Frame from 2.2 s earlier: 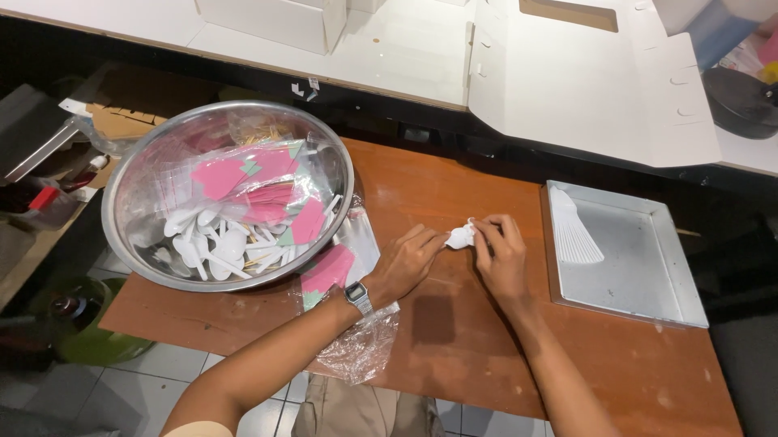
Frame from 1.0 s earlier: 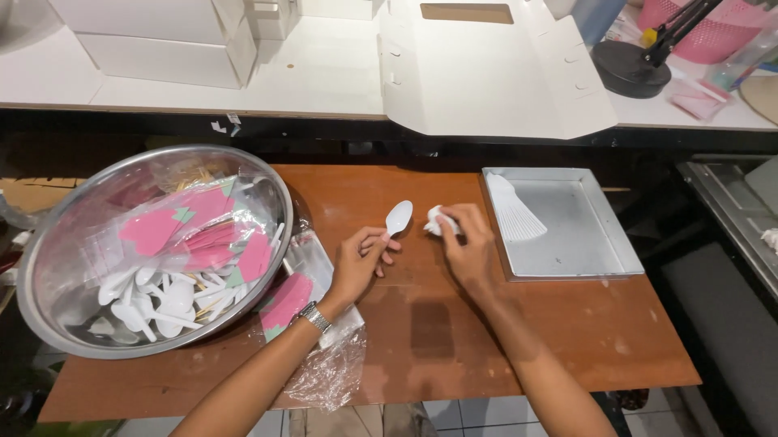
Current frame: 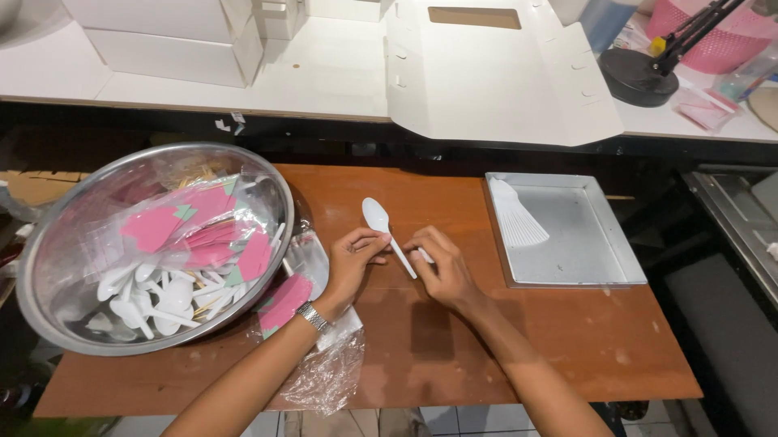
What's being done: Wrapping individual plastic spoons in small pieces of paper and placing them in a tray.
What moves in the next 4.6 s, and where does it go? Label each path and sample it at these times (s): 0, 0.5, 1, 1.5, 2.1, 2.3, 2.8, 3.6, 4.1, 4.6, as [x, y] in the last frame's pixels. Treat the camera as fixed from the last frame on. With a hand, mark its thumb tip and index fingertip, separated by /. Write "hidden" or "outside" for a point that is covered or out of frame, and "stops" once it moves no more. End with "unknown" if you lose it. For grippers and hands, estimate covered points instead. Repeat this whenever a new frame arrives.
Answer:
white plastic spoon: [388, 235] [471, 198] [537, 201] [526, 210] hidden hidden hidden hidden hidden hidden
crumpled white tissue: [424, 254] [505, 225] [556, 213] [545, 212] [542, 211] [539, 210] [538, 210] [526, 192] [526, 186] [523, 186]
left hand: [390, 239]/[388, 235] [405, 250]/[406, 245] [404, 252]/[405, 249] [404, 254]/[405, 251] stops
right hand: [415, 251]/[404, 251] [485, 212]/[478, 203] [546, 216]/[542, 209] [537, 210]/[529, 206] [531, 209]/[524, 207] [529, 209]/[522, 206] [530, 214]/[522, 203] [516, 195]/[516, 182] [509, 195]/[507, 185] [507, 192]/[503, 190]

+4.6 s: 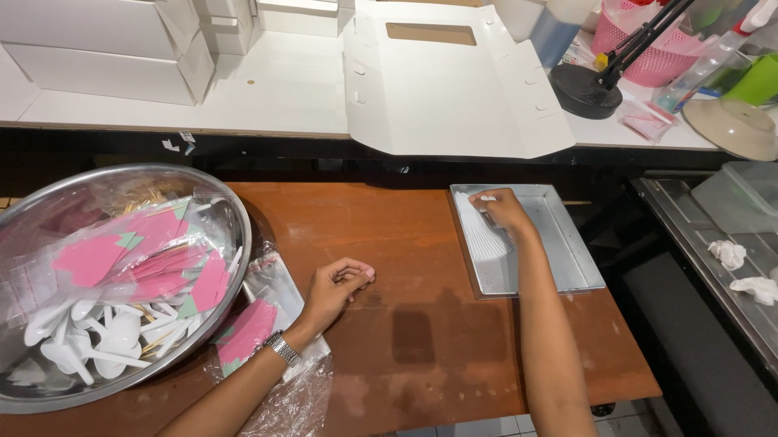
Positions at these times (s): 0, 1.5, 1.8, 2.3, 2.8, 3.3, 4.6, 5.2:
crumpled white tissue: [487, 198] [483, 200] [481, 200] [480, 199] [483, 196] [493, 192] [383, 281] [386, 284]
left hand: [371, 276]/[371, 270] [371, 274]/[371, 270] [371, 274]/[371, 270] [370, 274]/[370, 269] [371, 274]/[370, 269] [371, 274]/[370, 270] [157, 323]/[115, 333] [154, 330]/[124, 318]
right hand: [473, 204]/[469, 202] [467, 202]/[463, 202] [464, 206]/[466, 202] [463, 203]/[466, 201] [464, 198]/[465, 200] [472, 183]/[472, 197] [375, 283]/[364, 272] [376, 287]/[365, 276]

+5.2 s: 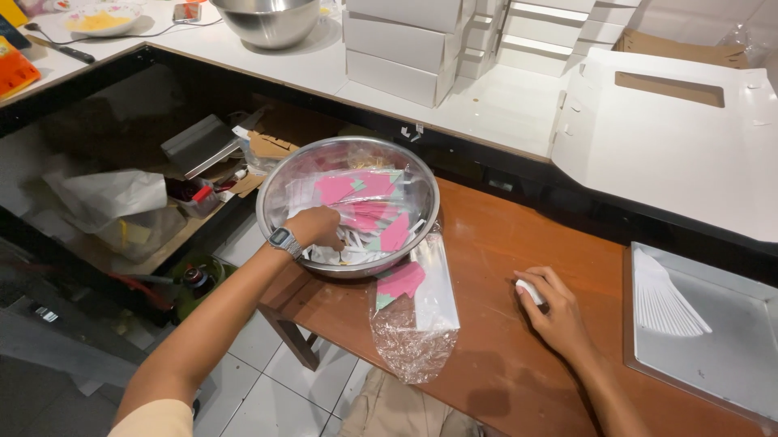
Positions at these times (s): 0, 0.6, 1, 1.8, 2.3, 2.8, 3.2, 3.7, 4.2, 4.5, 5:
crumpled white tissue: [529, 291] [535, 287] [558, 274] [525, 278] [527, 277] [523, 275] [530, 271] [536, 267] [546, 257] [551, 254] [538, 255]
white plastic spoon: hidden [379, 165] [513, 268] [509, 251] [512, 253] [508, 250] [519, 257] [509, 247] [518, 261] [521, 269] [517, 271]
left hand: [343, 252]/[329, 236] [381, 147]/[390, 142] [525, 262]/[521, 269] [518, 271]/[516, 263] [525, 280]/[521, 264] [519, 278]/[512, 265] [531, 289]/[524, 271] [526, 275]/[519, 260] [514, 265]/[522, 272] [517, 275]/[521, 282] [515, 275]/[522, 280]
right hand: [518, 290]/[512, 276] [524, 285]/[519, 272] [558, 265]/[560, 254] [531, 274]/[534, 266] [527, 280]/[531, 265] [558, 260]/[535, 254] [530, 272]/[529, 268] [539, 269]/[538, 266] [549, 265]/[544, 258] [553, 262]/[547, 256] [543, 266]/[535, 261]

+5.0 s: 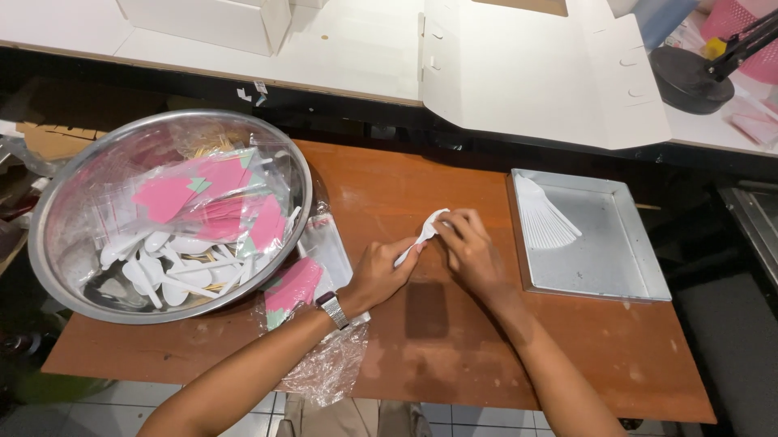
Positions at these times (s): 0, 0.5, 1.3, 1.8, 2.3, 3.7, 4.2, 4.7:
crumpled white tissue: [435, 220] [432, 234] [426, 241] [433, 237] [423, 243] [439, 232] [424, 247] [463, 213]
left hand: [417, 247]/[425, 249] [419, 251]/[428, 249] [417, 257]/[427, 250] [422, 253]/[431, 250] [405, 244]/[420, 243] [414, 250]/[414, 260] [413, 253]/[418, 260] [415, 250]/[425, 248]
right hand: [442, 231]/[433, 227] [441, 235]/[432, 234] [430, 242]/[426, 241] [443, 234]/[437, 237] [431, 241]/[424, 244] [445, 233]/[456, 246] [429, 245]/[437, 261] [471, 218]/[469, 221]

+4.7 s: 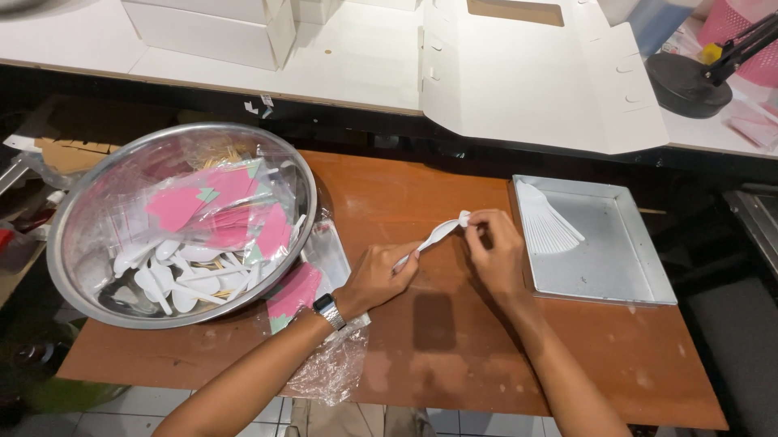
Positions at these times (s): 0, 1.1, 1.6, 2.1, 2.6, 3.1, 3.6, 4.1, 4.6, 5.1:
crumpled white tissue: [464, 218] [449, 220] [476, 208] [445, 227] [463, 230] [414, 245] [441, 223] [417, 241] [465, 213] [435, 232]
white plastic spoon: [427, 243] [421, 243] [426, 244] [429, 254] [431, 251] [415, 236] [415, 239] [418, 241] [414, 221] [424, 240]
left hand: [418, 255]/[428, 253] [412, 244]/[427, 241] [416, 247]/[431, 242] [424, 258]/[436, 254] [423, 254]/[437, 253] [408, 244]/[414, 260] [408, 243]/[410, 264] [412, 249]/[409, 266] [406, 233]/[420, 227] [425, 247]/[424, 234]
right hand: [472, 223]/[470, 225] [449, 232]/[438, 230] [487, 215]/[483, 206] [457, 233]/[440, 232] [468, 228]/[453, 229] [425, 249]/[414, 248] [444, 237]/[438, 232] [426, 252]/[416, 252] [469, 223]/[468, 216] [435, 238]/[433, 229]

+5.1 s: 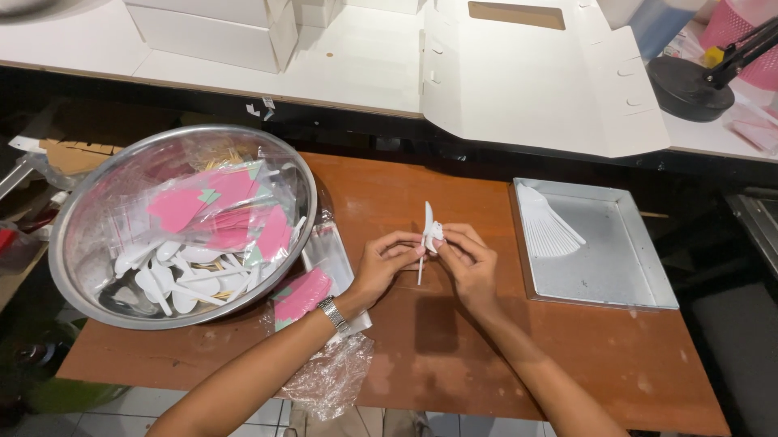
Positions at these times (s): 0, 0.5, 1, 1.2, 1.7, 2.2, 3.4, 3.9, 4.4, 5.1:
crumpled white tissue: [435, 235] [430, 243] [434, 246] [426, 252] [426, 244] [430, 252] [421, 242] [422, 246] [410, 256] [449, 230]
white plastic spoon: [424, 243] [421, 245] [428, 247] [422, 245] [422, 244] [424, 243] [416, 246] [415, 247] [407, 240] [410, 239]
left hand: [425, 250]/[424, 238] [423, 251]/[422, 237] [430, 256]/[428, 240] [423, 252]/[421, 237] [424, 252]/[423, 237] [425, 251]/[424, 236] [418, 247]/[418, 236] [417, 248]/[417, 236] [408, 241]/[406, 231] [415, 242]/[406, 228]
right hand: [434, 241]/[433, 232] [432, 245]/[435, 232] [439, 244]/[445, 239] [430, 248]/[431, 242] [428, 250]/[424, 240] [434, 243]/[425, 244] [425, 255]/[420, 246] [425, 258]/[418, 250] [416, 268]/[414, 267] [447, 236]/[447, 227]

